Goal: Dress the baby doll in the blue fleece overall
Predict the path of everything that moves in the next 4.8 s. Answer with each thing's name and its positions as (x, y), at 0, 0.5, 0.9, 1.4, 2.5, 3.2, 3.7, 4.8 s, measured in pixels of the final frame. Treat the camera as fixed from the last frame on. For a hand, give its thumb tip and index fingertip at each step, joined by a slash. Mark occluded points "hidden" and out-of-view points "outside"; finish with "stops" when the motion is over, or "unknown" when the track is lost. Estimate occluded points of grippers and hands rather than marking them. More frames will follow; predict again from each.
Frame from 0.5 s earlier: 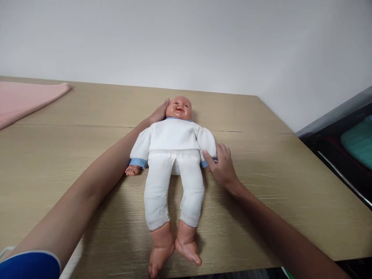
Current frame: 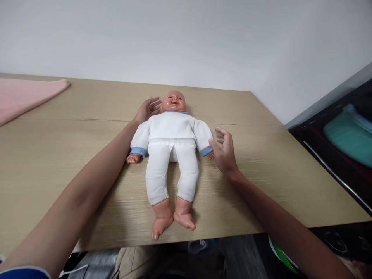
blue fleece overall: hidden (218, 250) (203, 253) (191, 273) outside outside (189, 246) (165, 252)
left hand: (153, 96)/(160, 99) outside (183, 241)/(180, 223) (162, 259)/(161, 246) (193, 277)/(183, 254) (188, 230)/(180, 219) (163, 207)/(166, 198) (170, 200)/(171, 198)
right hand: (210, 138)/(215, 128) outside (197, 266)/(195, 271) (220, 248)/(219, 236) (205, 255)/(227, 246) (199, 269)/(208, 230) (199, 219)/(198, 212) outside/(155, 211)

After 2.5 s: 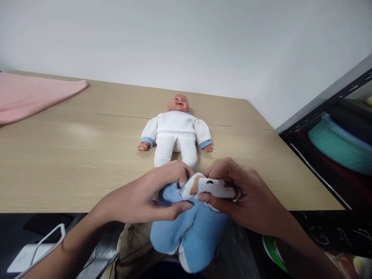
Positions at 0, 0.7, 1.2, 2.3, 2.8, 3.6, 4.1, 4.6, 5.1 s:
blue fleece overall: (192, 217) (189, 193) (190, 189) (175, 188) (172, 187) (172, 186) (173, 195) (176, 185) (180, 180)
left hand: (192, 207)/(186, 196) (190, 179)/(184, 176) (171, 173)/(172, 169) (177, 167)/(176, 170) (166, 177)/(175, 168) (158, 173)/(167, 185) (166, 191)/(163, 177) (162, 177)/(162, 171) (167, 171)/(166, 162)
right hand: (200, 192)/(214, 187) (196, 199)/(203, 182) (197, 178)/(196, 178) (183, 208)/(166, 173) (198, 234)/(160, 185) (191, 226)/(162, 185) (180, 186)/(180, 192) (179, 178)/(178, 180) (181, 174)/(180, 175)

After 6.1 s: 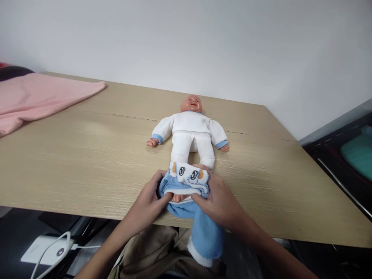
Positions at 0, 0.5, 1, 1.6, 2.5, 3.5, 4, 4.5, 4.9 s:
blue fleece overall: (192, 200) (193, 185) (195, 178) (200, 187) (207, 177) (209, 178) (208, 175) (206, 169) (206, 169)
left hand: (173, 189)/(174, 179) (168, 178)/(172, 164) (172, 175)/(175, 167) (185, 162)/(185, 146) (209, 169)/(202, 163) (205, 179)/(204, 172) (206, 167)/(205, 165) (201, 169)/(201, 168) (217, 168)/(217, 170)
right hand: (194, 191)/(187, 171) (192, 181)/(189, 174) (190, 177)/(183, 163) (209, 177)/(211, 174) (223, 163)/(230, 162) (224, 175)/(218, 172) (226, 198)/(207, 177) (233, 191)/(219, 187) (225, 169)/(221, 166)

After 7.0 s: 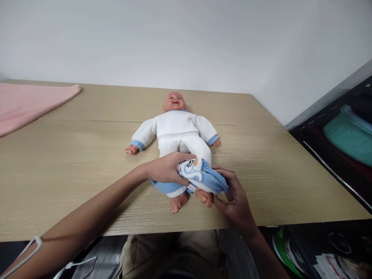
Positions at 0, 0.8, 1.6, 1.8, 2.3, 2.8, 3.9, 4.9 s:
blue fleece overall: (198, 177) (188, 174) (186, 168) (186, 163) (183, 156) (182, 149) (180, 153) (179, 153)
left hand: (188, 184)/(195, 173) (179, 169)/(174, 157) (165, 162)/(162, 157) (163, 152)/(163, 149) (162, 135)/(160, 138) (162, 126)/(160, 135) (158, 130)/(159, 134) (161, 130)/(159, 135)
right hand: (210, 188)/(213, 172) (208, 171)/(209, 166) (201, 148)/(202, 148) (200, 145)/(201, 143) (197, 135)/(199, 136) (195, 126)/(197, 132) unknown

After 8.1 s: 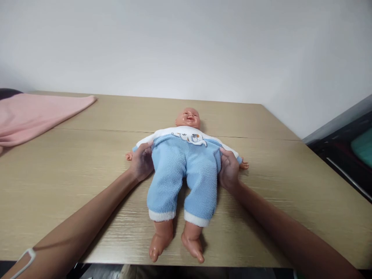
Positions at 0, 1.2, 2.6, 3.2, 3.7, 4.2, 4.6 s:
baby doll: (187, 141) (185, 142) (180, 145) (182, 144) stops
blue fleece overall: (185, 167) (183, 169) (179, 175) stops
left hand: (156, 140)/(163, 146) (157, 137)/(155, 138) (147, 133)/(145, 136) (158, 130)/(154, 130) unknown
right hand: (219, 147)/(209, 145) (164, 124)/(167, 126) (157, 138)/(164, 140) (166, 130)/(171, 129) (169, 127)/(175, 128) (171, 126)/(179, 127) (176, 124)/(186, 127)

